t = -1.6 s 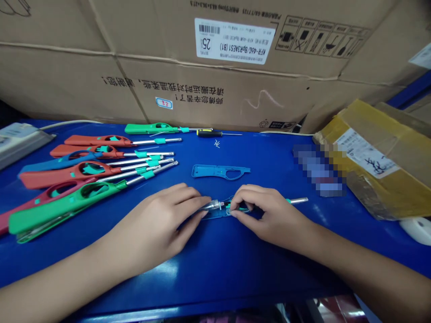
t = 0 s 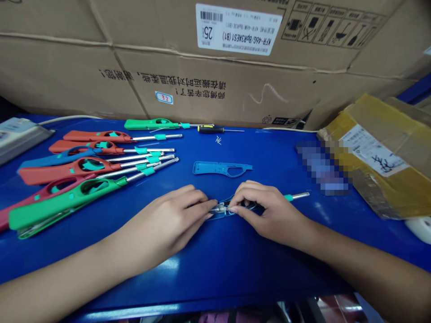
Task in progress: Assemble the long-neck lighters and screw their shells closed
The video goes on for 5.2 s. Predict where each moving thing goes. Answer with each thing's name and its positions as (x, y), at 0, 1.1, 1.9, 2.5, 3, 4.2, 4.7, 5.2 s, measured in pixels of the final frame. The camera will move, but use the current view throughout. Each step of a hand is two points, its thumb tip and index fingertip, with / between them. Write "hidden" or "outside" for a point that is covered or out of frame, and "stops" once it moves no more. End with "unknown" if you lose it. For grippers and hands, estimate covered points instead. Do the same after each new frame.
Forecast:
right hand: (235, 206)/(232, 213) (233, 203)/(231, 209) (232, 204)/(229, 209) (232, 205)/(228, 207) (233, 202)/(229, 207) (233, 204)/(229, 203) (231, 202)/(230, 207) (231, 203)/(232, 209)

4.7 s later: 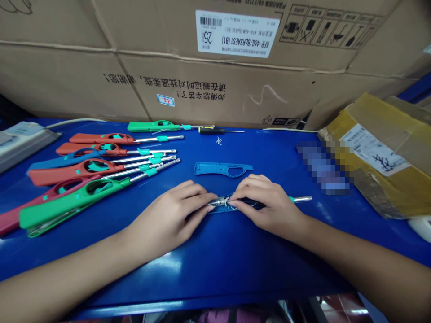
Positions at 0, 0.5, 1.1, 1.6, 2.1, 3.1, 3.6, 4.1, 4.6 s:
left hand: (211, 209)/(223, 202) (212, 211)/(225, 202) (215, 212)/(221, 194) (215, 212)/(220, 195) (213, 202)/(220, 198) (212, 213)/(234, 207) stops
right hand: (231, 201)/(230, 206) (232, 202)/(232, 208) (226, 208)/(222, 203) (227, 209)/(222, 203) (229, 200)/(225, 189) (259, 203)/(253, 199) (254, 203)/(254, 206) stops

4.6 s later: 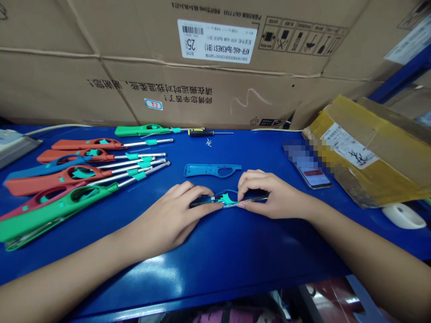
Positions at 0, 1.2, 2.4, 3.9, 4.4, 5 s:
blue lighter shell cover: (212, 170) (212, 170) (212, 170) (216, 170) (216, 188) (216, 197)
left hand: (201, 213)/(225, 205) (198, 212)/(227, 205) (196, 214)/(224, 205) (198, 173)/(205, 170) (203, 200)/(209, 188) (207, 207)/(214, 194)
right hand: (240, 204)/(241, 204) (239, 204)/(243, 204) (247, 196)/(243, 195) (247, 172)/(240, 174) (246, 196)/(241, 194) (249, 201)/(244, 198)

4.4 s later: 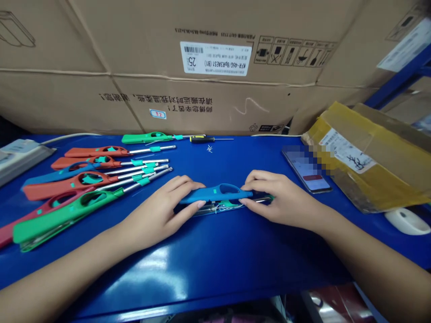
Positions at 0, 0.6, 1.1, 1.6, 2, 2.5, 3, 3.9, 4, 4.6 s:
blue lighter shell cover: (215, 193) (215, 201) (216, 202) (217, 204) (217, 205) (218, 205) (217, 202) (215, 206) (218, 200) (214, 207)
left hand: (202, 204)/(209, 193) (207, 211)/(213, 199) (205, 212)/(214, 197) (207, 216)/(215, 200) (209, 218)/(216, 201) (208, 218)/(211, 199) (208, 217)/(212, 204) (212, 215)/(217, 207) (211, 208)/(218, 200) (210, 219)/(218, 201)
right hand: (244, 200)/(239, 199) (247, 206)/(242, 203) (247, 206)/(245, 207) (249, 205)/(248, 205) (249, 205)/(247, 206) (248, 207)/(250, 208) (237, 205)/(233, 199) (229, 205)/(229, 205) (233, 197)/(231, 200) (227, 211)/(220, 196)

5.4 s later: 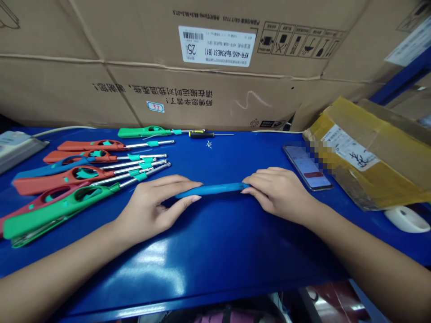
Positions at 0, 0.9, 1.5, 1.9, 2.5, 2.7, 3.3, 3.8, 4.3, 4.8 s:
blue long-neck lighter body: (222, 188) (220, 192) (219, 193) (226, 201) (222, 202) (223, 203) (224, 202) (225, 204) (230, 211) (227, 209)
blue lighter shell cover: (214, 191) (213, 198) (212, 198) (219, 205) (215, 207) (216, 208) (219, 206) (220, 208) (224, 215) (222, 214)
black and yellow screwdriver: (207, 135) (207, 135) (207, 135) (207, 135) (212, 120) (243, 134) (236, 152) (241, 147) (257, 167) (255, 173)
small silver screw: hidden hidden hidden hidden hidden hidden (204, 145) (200, 147) (202, 196) (197, 199)
left hand: (197, 198)/(202, 188) (199, 193)/(204, 194) (199, 199)/(208, 190) (209, 188)/(213, 180) (205, 223)/(212, 195) (202, 217)/(212, 198) (204, 217)/(214, 198) (205, 219)/(212, 195) (211, 225)/(210, 199) (202, 203)/(205, 203)
right hand: (244, 189)/(244, 187) (237, 187)/(239, 190) (239, 200)/(237, 199) (223, 145)/(213, 135) (208, 125)/(206, 118) (233, 135)/(235, 126) (236, 153)/(234, 149) (241, 143)/(244, 133) (263, 150)/(263, 150) (261, 157)/(261, 157)

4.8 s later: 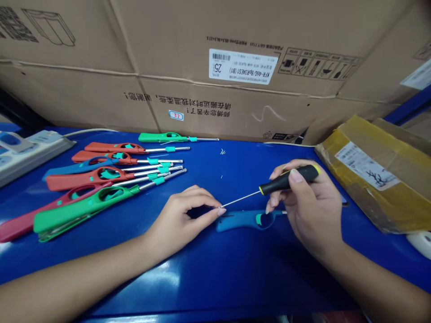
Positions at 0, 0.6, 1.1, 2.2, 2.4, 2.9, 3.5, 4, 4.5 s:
blue long-neck lighter body: (249, 219) (249, 219) (249, 219) (244, 218) stops
black and yellow screwdriver: (276, 185) (273, 192) (272, 197) (256, 202) (253, 205) (247, 207) (237, 212) (231, 214) (233, 215)
small silver screw: (221, 207) (222, 213) (221, 214) (213, 229) (215, 229) stops
left hand: (224, 211)/(226, 212) (226, 216)/(227, 217) (226, 221)/(228, 216) (231, 240)/(230, 217) stops
right hand: (289, 171)/(288, 171) (283, 185)/(284, 179) (282, 193)/(281, 185) (267, 185)/(268, 178) (259, 193)/(262, 184) (246, 200)/(253, 189) (242, 212)/(245, 182) (241, 228)/(242, 187) (250, 223)/(241, 172)

